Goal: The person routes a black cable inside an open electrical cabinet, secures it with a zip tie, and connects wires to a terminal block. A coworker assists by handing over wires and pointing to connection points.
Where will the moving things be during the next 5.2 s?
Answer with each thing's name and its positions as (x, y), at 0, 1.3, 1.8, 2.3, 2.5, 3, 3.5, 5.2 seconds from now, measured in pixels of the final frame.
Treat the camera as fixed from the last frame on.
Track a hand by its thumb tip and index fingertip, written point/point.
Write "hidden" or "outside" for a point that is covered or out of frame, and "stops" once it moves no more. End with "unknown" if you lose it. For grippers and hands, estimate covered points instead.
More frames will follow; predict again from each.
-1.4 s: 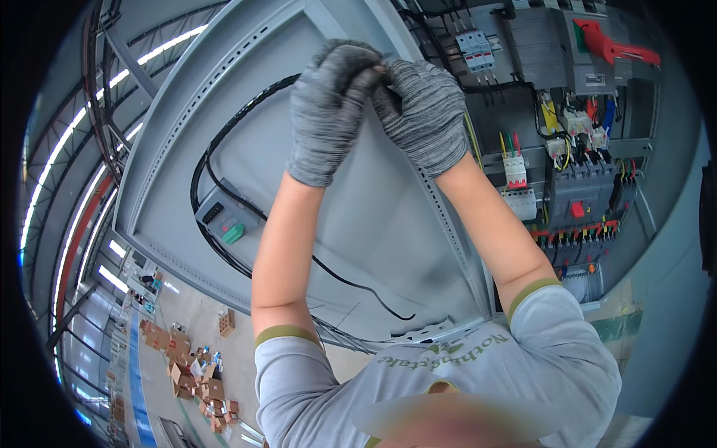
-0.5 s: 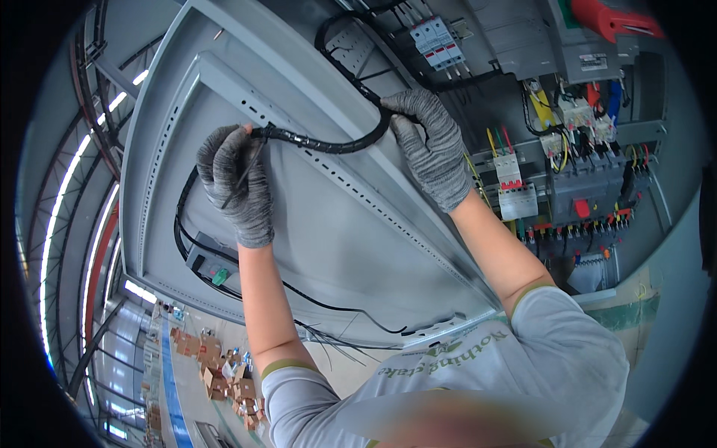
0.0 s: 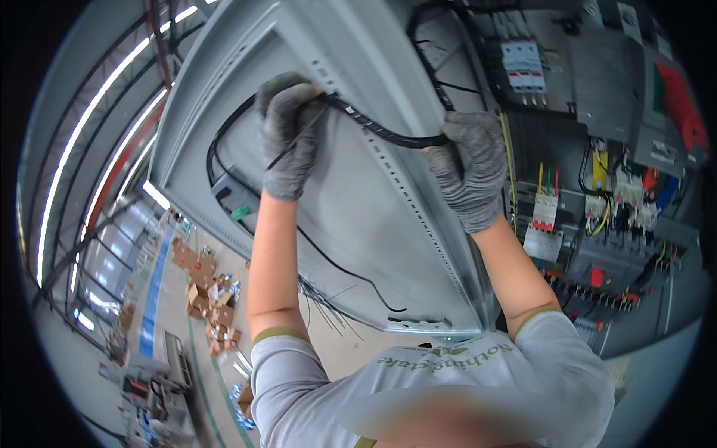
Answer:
black wire harness: (217, 137) (219, 205) (249, 248) (252, 246) (223, 150) (214, 148) (218, 128) (223, 136)
left hand: (317, 103)/(315, 92) (201, 208)/(198, 201) (307, 273)/(304, 269) (308, 273)/(308, 269) (283, 271)/(274, 266) (298, 90)/(296, 75) (313, 81)/(320, 66) (323, 224)/(299, 208)
right hand: (419, 151)/(442, 129) (393, 71)/(395, 52) (384, 59)/(401, 39) (403, 71)/(420, 57) (405, 82)/(405, 78) (363, 101)/(367, 91) (363, 121)/(372, 116) (364, 91)/(365, 76)

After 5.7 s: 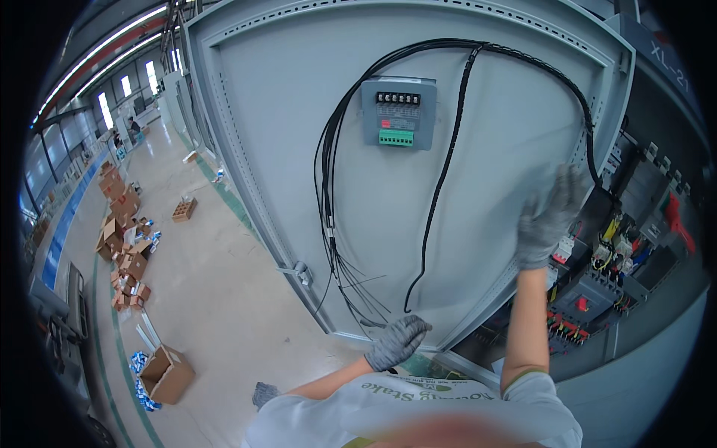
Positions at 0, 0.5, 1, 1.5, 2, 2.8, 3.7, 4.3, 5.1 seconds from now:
gray metal cabinet door: (409, 174) (409, 174) (391, 173) (389, 159) (385, 153) (386, 156) (382, 151) (383, 155) (377, 183)
left hand: (422, 335)/(428, 327) (298, 284)/(290, 275) (253, 195)/(236, 180) (249, 185)/(254, 179) (249, 184)/(253, 178) (248, 185)/(250, 178) stops
right hand: (542, 187)/(564, 164) (431, 162)/(411, 119) (439, 167)/(423, 119) (384, 164)/(394, 118) (399, 160)/(404, 117) (432, 153)/(431, 112) (434, 153)/(436, 122) (396, 145)/(399, 107) (436, 142)/(442, 109)

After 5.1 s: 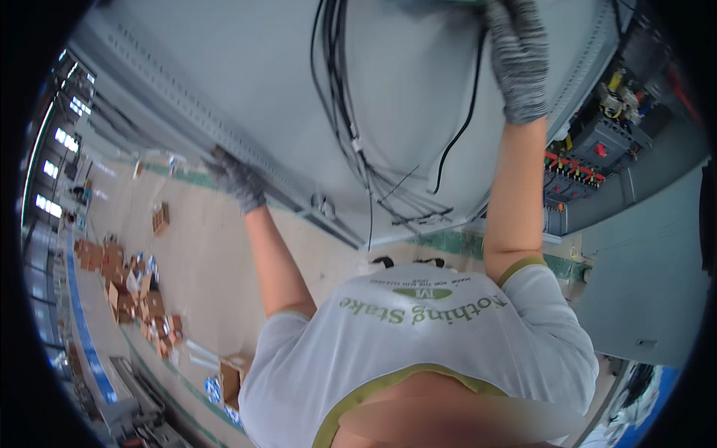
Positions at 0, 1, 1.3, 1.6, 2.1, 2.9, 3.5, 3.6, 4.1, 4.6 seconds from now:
gray metal cabinet door: (358, 73) (371, 26) (364, 27) (365, 27) (368, 27) (367, 31) (363, 27) stops
right hand: outside (459, 6)/outside (456, 5)/outside (447, 7)/outside (439, 8)/outside (441, 14)/outside (444, 14)/(468, 1) (451, 14)/outside (435, 32)/outside (435, 36)/outside

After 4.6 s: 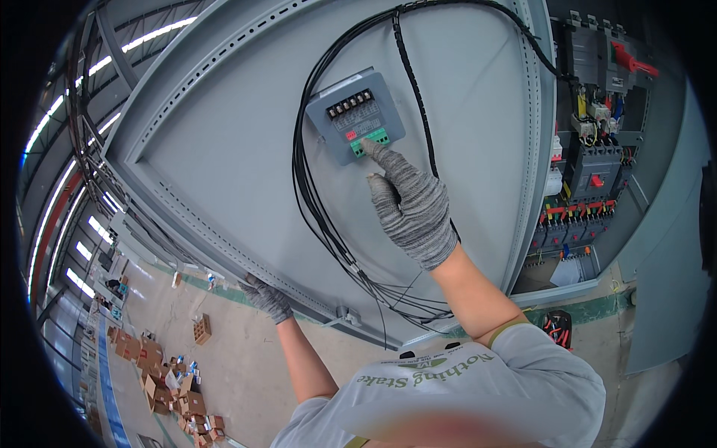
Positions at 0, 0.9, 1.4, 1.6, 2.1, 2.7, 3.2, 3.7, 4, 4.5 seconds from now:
gray metal cabinet door: (336, 174) (337, 173) (337, 172) (344, 176) (487, 212) (487, 212) (487, 212) (487, 212) (487, 212) hidden
gray metal cabinet door: (670, 246) (670, 246) (670, 246) (670, 246) (670, 246) (670, 246) hidden hidden (690, 126) (641, 128)
left hand: (246, 275)/(245, 267) (247, 274)/(245, 266) (249, 278)/(248, 268) (248, 276)/(247, 267) (268, 270)/(252, 264) (594, 309)/(590, 291) unknown
right hand: (375, 180)/(369, 147) (401, 173)/(399, 142) (423, 277)/(418, 267) (423, 337)/(417, 330) (471, 368)/(465, 359) unknown

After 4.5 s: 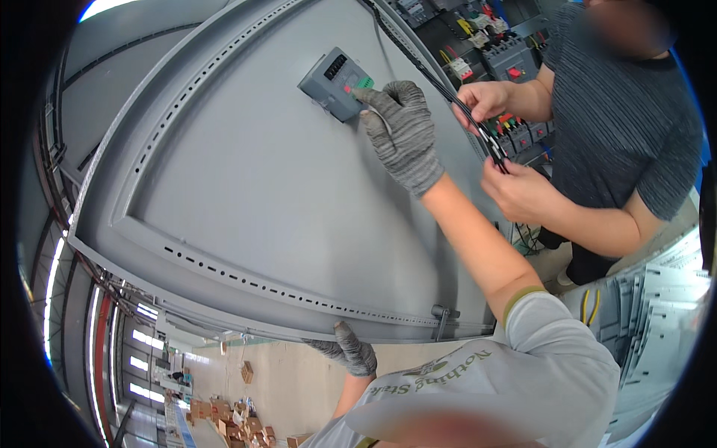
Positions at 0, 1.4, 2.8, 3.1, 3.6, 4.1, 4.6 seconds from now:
gray metal cabinet door: (297, 185) (276, 208) stops
left hand: (339, 328)/(297, 318) (328, 332)/(287, 329) (323, 330)/(287, 327) stops
right hand: (366, 115)/(362, 95) (346, 118)/(342, 94) (354, 107)/(351, 87) (362, 106)/(360, 89) (352, 116)/(340, 94) (353, 110)/(343, 93) (352, 106)/(341, 91)

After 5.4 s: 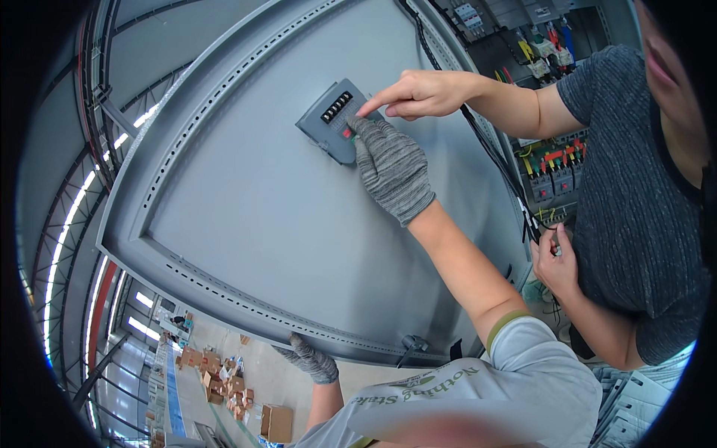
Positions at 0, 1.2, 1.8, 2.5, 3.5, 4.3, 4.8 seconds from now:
right hand: (362, 143)/(353, 123) (369, 140)/(360, 114) (385, 150)/(376, 125) (381, 248)/(374, 227) (382, 168)/(379, 146) (380, 173)/(377, 154) (386, 158)/(382, 139)

